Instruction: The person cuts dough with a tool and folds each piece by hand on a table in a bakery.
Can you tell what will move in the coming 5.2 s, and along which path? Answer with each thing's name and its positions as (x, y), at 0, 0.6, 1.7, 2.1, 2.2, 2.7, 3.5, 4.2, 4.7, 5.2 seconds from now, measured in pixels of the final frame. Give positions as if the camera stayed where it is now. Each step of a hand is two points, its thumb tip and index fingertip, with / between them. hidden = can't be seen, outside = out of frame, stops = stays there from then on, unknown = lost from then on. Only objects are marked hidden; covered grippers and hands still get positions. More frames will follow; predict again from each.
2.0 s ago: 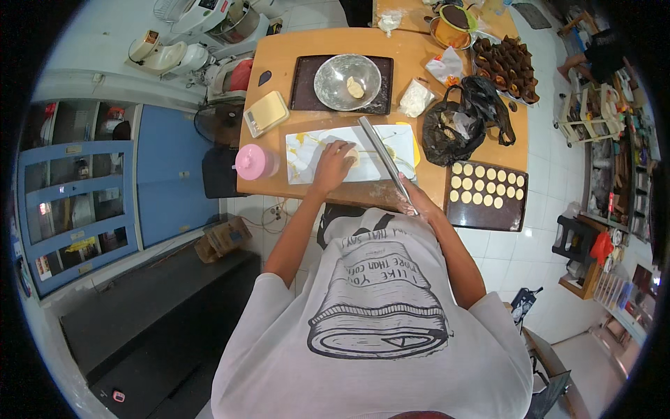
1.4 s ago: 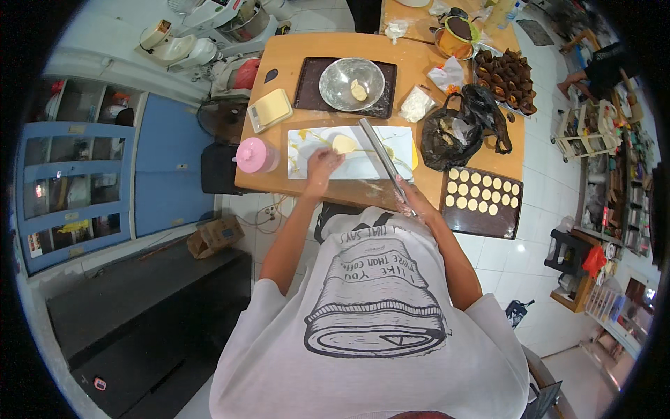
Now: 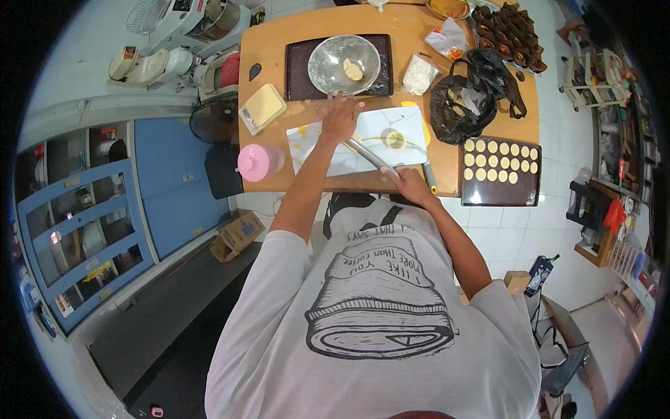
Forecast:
metal rolling pin: (366, 154) (368, 152) (362, 159) (365, 157) (367, 155) (378, 154) (389, 147) (356, 157) (352, 163) (359, 159)
left hand: (362, 106)/(358, 97) (336, 132)/(331, 127) (332, 120)/(331, 117) (357, 109)/(348, 104) (363, 106)/(354, 102) (326, 103)/(326, 98) (344, 143)/(342, 140) (331, 123)/(327, 115) (325, 139)/(319, 121) (342, 122)/(336, 108)
right hand: (386, 171)/(391, 177) (387, 175)/(394, 176) (388, 181)/(401, 183) (386, 175)/(399, 182) (387, 174)/(398, 181) (399, 160)/(399, 187) (410, 154)/(415, 181) (385, 175)/(396, 177) (388, 183)/(392, 170) (386, 181)/(396, 171)

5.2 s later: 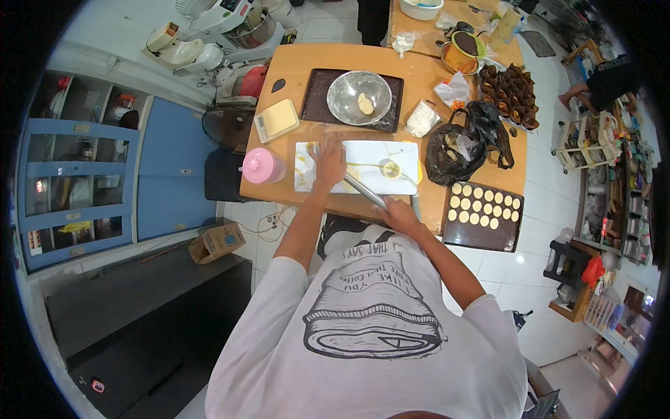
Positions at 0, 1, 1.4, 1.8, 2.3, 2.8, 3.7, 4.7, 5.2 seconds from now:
metal rolling pin: (354, 183) (433, 169) (440, 183) (428, 179) (424, 178) (426, 190) stops
flattened piece of dough: (352, 173) (350, 178) (350, 179) (349, 175) (369, 166) (381, 183) (323, 178) (350, 171) (347, 167)
left hand: (344, 149)/(342, 135) (346, 171)/(347, 165) (346, 172)/(347, 169) (339, 170)/(344, 166) (364, 170)/(361, 154) (377, 184)/(378, 165) (316, 170)/(329, 164) (339, 162)/(356, 161) (333, 160)/(348, 157)
right hand: (375, 208)/(385, 202) (429, 186)/(430, 202) (434, 191)/(436, 206) (424, 192)/(430, 203) (427, 204)/(433, 198) (392, 182)/(392, 172) (372, 171)/(372, 160) (419, 136)/(419, 131) (418, 133)/(418, 134)

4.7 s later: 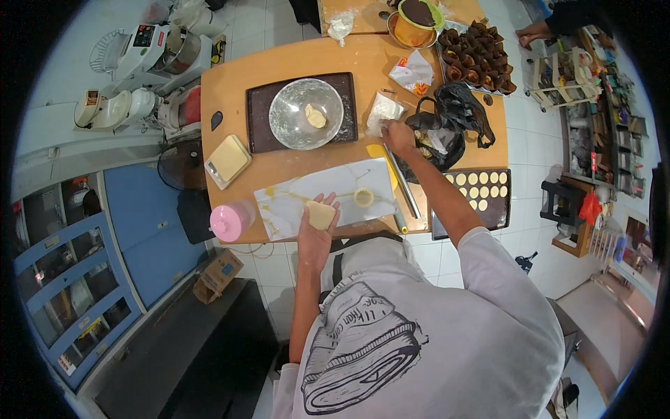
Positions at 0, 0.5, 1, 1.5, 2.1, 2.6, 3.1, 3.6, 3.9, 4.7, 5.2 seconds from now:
flattened piece of dough: (319, 215) (313, 215) (310, 196) (321, 189) (314, 206) (305, 209) (304, 208) (254, 208) (251, 216) (271, 209) (280, 213)
left hand: (305, 207)/(322, 195) (297, 209)/(313, 194) (281, 198)/(305, 176) (286, 186)/(320, 170) (278, 197)/(317, 186) (270, 198)/(308, 191) (267, 198)/(308, 191) (227, 207)/(252, 192) (224, 216)/(248, 199) (241, 203)/(274, 194) (248, 200)/(286, 200)
right hand: (384, 130)/(383, 123) (382, 126)/(383, 126) (374, 127)/(373, 120) (313, 204)/(308, 191) (275, 252)/(263, 245) (260, 271)/(256, 266) (260, 275)/(252, 273) (299, 205)/(301, 203) (305, 206)/(306, 195) (274, 239)/(270, 216) (278, 240)/(272, 218)

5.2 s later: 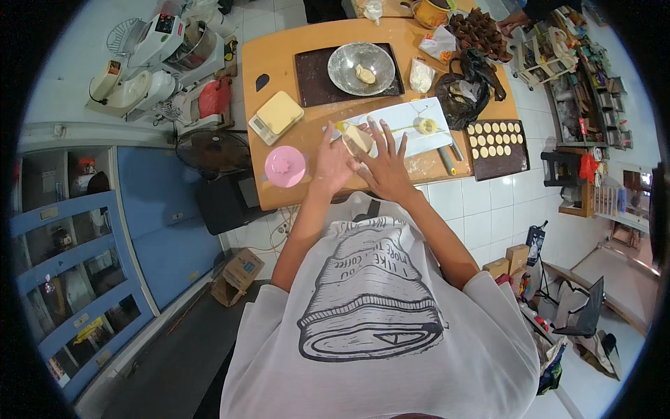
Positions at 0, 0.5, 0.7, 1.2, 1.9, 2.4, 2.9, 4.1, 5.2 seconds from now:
flattened piece of dough: (357, 139) (374, 132) (386, 129) (383, 136) (397, 143) stops
small clear round cutter cup: (425, 125) (425, 125) (425, 125) (422, 127) (419, 130) (405, 136) (398, 140) hidden (398, 139)
left hand: (327, 123)/(364, 126) (349, 114)/(384, 116) (359, 113)/(393, 113) (374, 124)/(386, 117) (400, 158)/(393, 135) (391, 142)/(386, 129) (388, 141)/(385, 131) (429, 123)/(420, 102) (401, 143)/(390, 122)
right hand: (359, 164)/(354, 139) (384, 152)/(379, 126) (388, 148)/(381, 125) (418, 154)/(412, 132) (427, 143)/(426, 122) (410, 148)/(408, 125) (402, 152)/(402, 131) (442, 107)/(450, 100) (404, 135)/(426, 111)

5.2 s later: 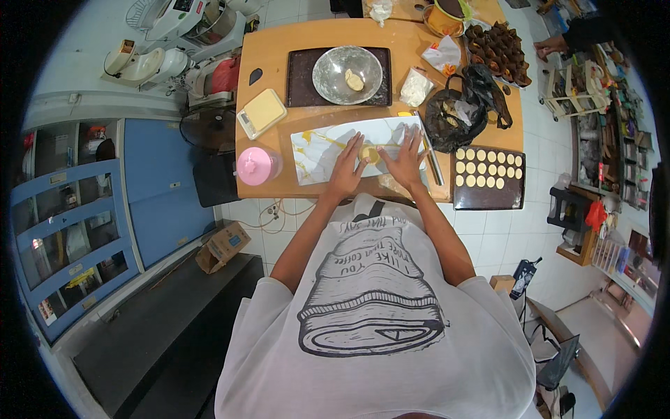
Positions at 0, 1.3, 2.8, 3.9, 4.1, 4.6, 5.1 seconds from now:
flattened piece of dough: (368, 155) (360, 168) (380, 140) (380, 150) stops
small clear round cutter cup: (370, 154) (360, 166) (386, 137) (379, 149) stops
left hand: (369, 159)/(363, 136) (372, 172)/(355, 151) (353, 143)/(357, 140) (374, 143)/(367, 125) (373, 143)/(369, 123) (374, 148)/(368, 123) (378, 154)/(369, 124)
right hand: (378, 150)/(409, 127) (389, 152)/(410, 131) (384, 151)/(390, 129) (384, 142)/(410, 120) stops

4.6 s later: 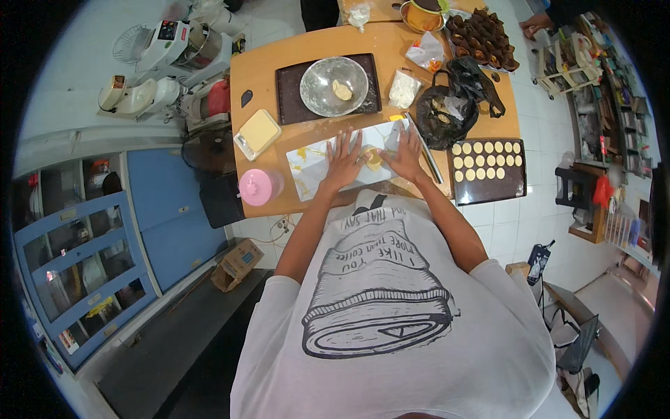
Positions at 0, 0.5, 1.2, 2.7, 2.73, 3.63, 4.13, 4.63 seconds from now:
flattened piece of dough: (372, 158) (372, 158) (372, 158) (372, 158) (372, 158) (370, 155) (354, 159) (313, 193)
small clear round cutter cup: (373, 157) (373, 155) (373, 156) (374, 153) (374, 152) (379, 151) (368, 159) (326, 187)
left hand: (369, 156)/(360, 131) (373, 160)/(361, 131) (368, 153)/(365, 132) (371, 155)/(366, 131) (370, 155)/(366, 130) (304, 147)/(326, 147) (312, 160)/(325, 156) (304, 178)/(313, 166)
right hand: (377, 152)/(402, 121) (377, 160)/(401, 122) (376, 152)/(403, 121) (372, 162)/(396, 121) (372, 162)/(396, 120) (377, 161)/(376, 146) (372, 159)/(371, 145) (335, 186)/(330, 165)

